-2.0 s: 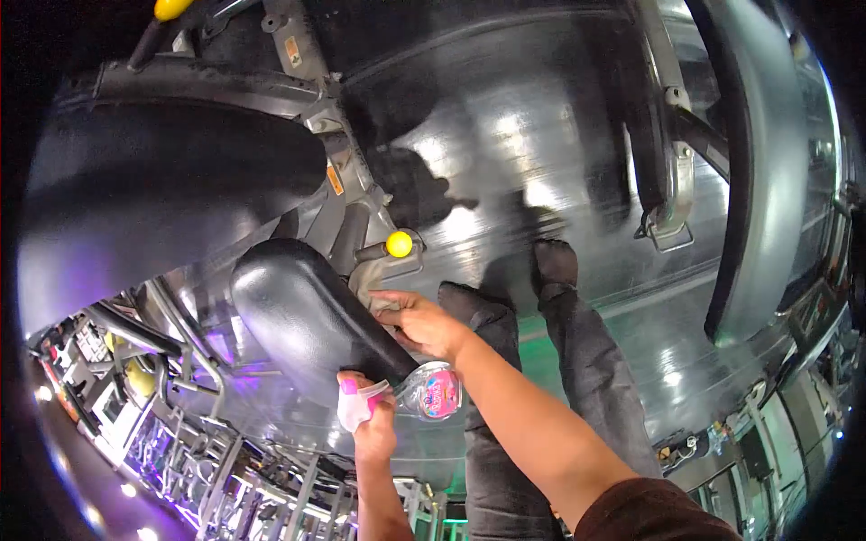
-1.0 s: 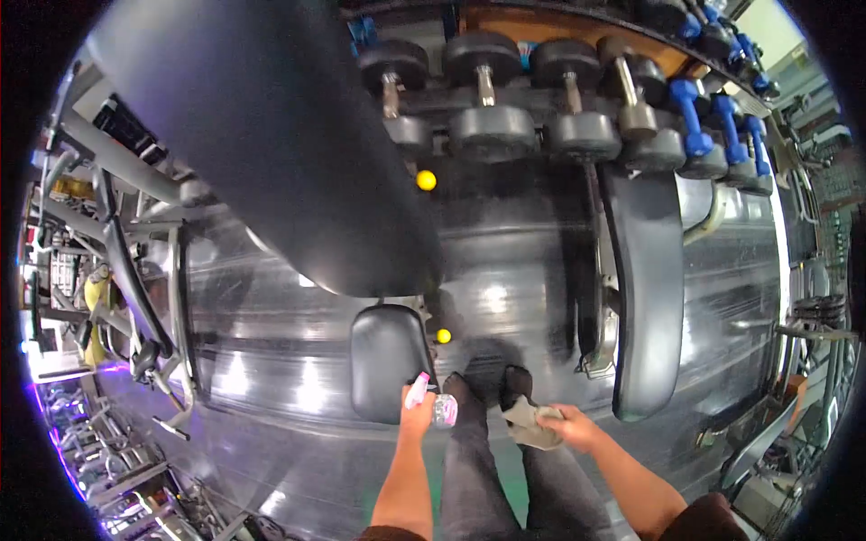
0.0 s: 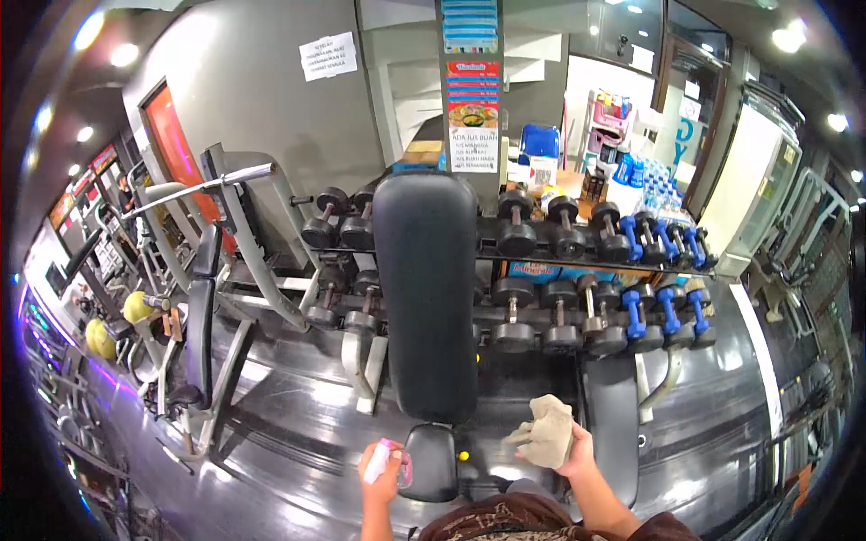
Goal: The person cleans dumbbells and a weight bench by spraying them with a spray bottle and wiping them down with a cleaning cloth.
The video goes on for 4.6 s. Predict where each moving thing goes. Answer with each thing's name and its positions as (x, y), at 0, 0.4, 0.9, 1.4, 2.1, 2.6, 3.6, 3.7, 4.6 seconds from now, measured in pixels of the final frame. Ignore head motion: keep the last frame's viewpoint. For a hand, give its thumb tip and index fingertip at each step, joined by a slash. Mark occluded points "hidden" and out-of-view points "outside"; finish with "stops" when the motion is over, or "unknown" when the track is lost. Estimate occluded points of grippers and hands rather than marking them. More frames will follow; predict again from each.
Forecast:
clear spray bottle with pink nozzle: (388, 461) (445, 425) (496, 384) (448, 320) (379, 300) (380, 323) (392, 366) (394, 373) (379, 345)
beige cleaning cloth: (545, 433) (583, 392) (619, 353) (579, 317) (514, 295) (499, 297) (500, 301) (500, 303) (500, 308)
left hand: (399, 452)/(395, 449) (453, 410)/(446, 408) (501, 370)/(494, 370) (457, 305)/(447, 311) (390, 285)/(380, 293) (396, 313)/(386, 315) (403, 356)/(400, 361) (406, 366)/(402, 370) (391, 331)/(385, 333)
right hand: (574, 416)/(542, 410) (599, 367)/(579, 373) (627, 327)/(611, 337) (592, 297)/(569, 309) (518, 276)/(505, 288) (500, 280)/(489, 288) (500, 282)/(491, 294) (499, 285)/(491, 296) (497, 293)/(490, 299)

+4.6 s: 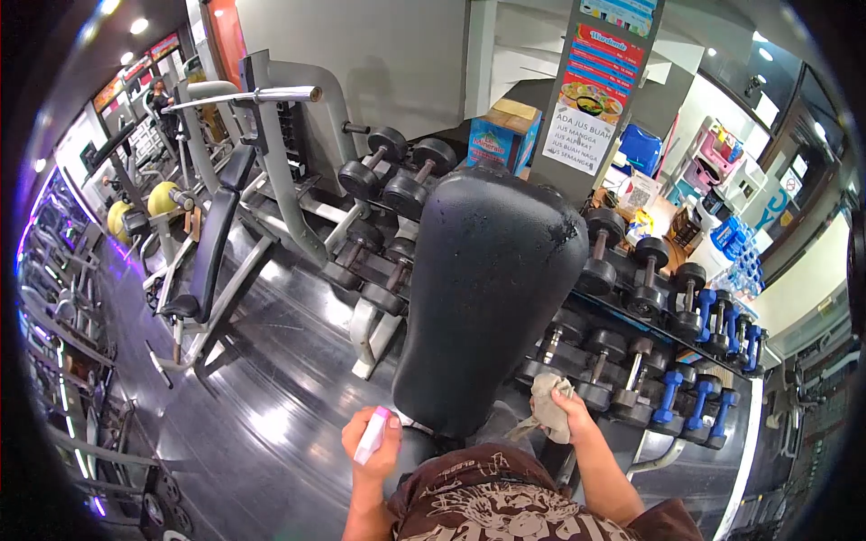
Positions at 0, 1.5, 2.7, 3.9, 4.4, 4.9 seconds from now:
clear spray bottle with pink nozzle: (374, 434) (351, 481) (344, 458) (369, 418) (364, 407) (386, 405)
beige cleaning cloth: (548, 407) (447, 296) (460, 122) (525, 159) (486, 313) (579, 240)
left hand: (395, 418)/(387, 418) (364, 468)/(361, 472) (355, 445)/(352, 448) (382, 404)/(377, 404) (375, 392)/(371, 396) (402, 393)/(395, 394)
right hand: (553, 390)/(540, 384) (441, 338)/(438, 327) (460, 158)/(460, 145) (504, 180)/(522, 172) (473, 340)/(473, 330) (561, 258)/(571, 237)

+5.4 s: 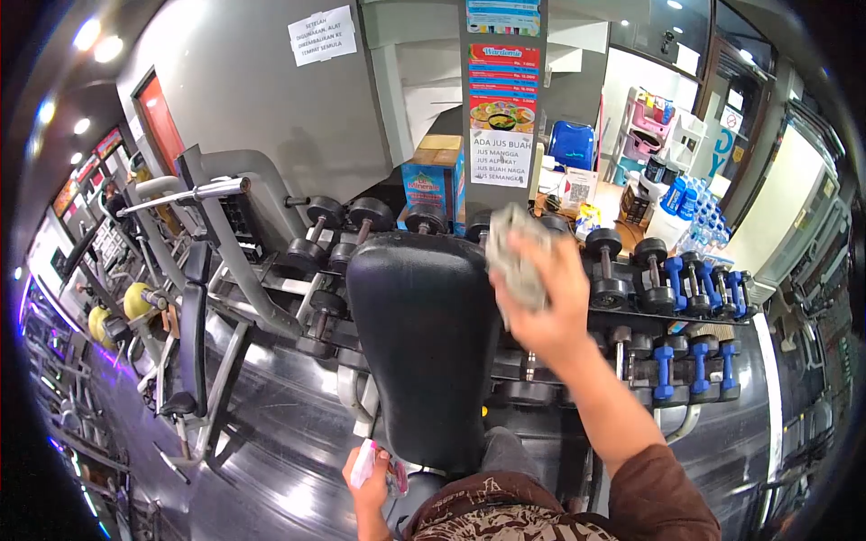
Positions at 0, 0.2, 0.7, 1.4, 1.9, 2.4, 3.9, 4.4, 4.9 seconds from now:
clear spray bottle with pink nozzle: (375, 465) (375, 471) (368, 472) (376, 461) (378, 475) (361, 479) (363, 520) outside outside
beige cleaning cloth: (516, 257) (482, 269) (473, 354) (493, 419) (499, 318) (489, 332) (454, 439) (404, 347) (417, 418)
left hand: (386, 453)/(379, 453) (387, 459)/(381, 459) (379, 459)/(373, 460) (388, 449)/(383, 449) (390, 464)/(383, 462) (374, 467)/(368, 465) (372, 508)/(365, 504) outside outside
right hand: (499, 277)/(512, 238) (471, 286)/(472, 264) (478, 374)/(470, 360) (494, 408)/(497, 411) (480, 325)/(487, 311) (480, 356)/(470, 337) (438, 456)/(437, 449) (391, 362)/(392, 350) (418, 436)/(409, 426)

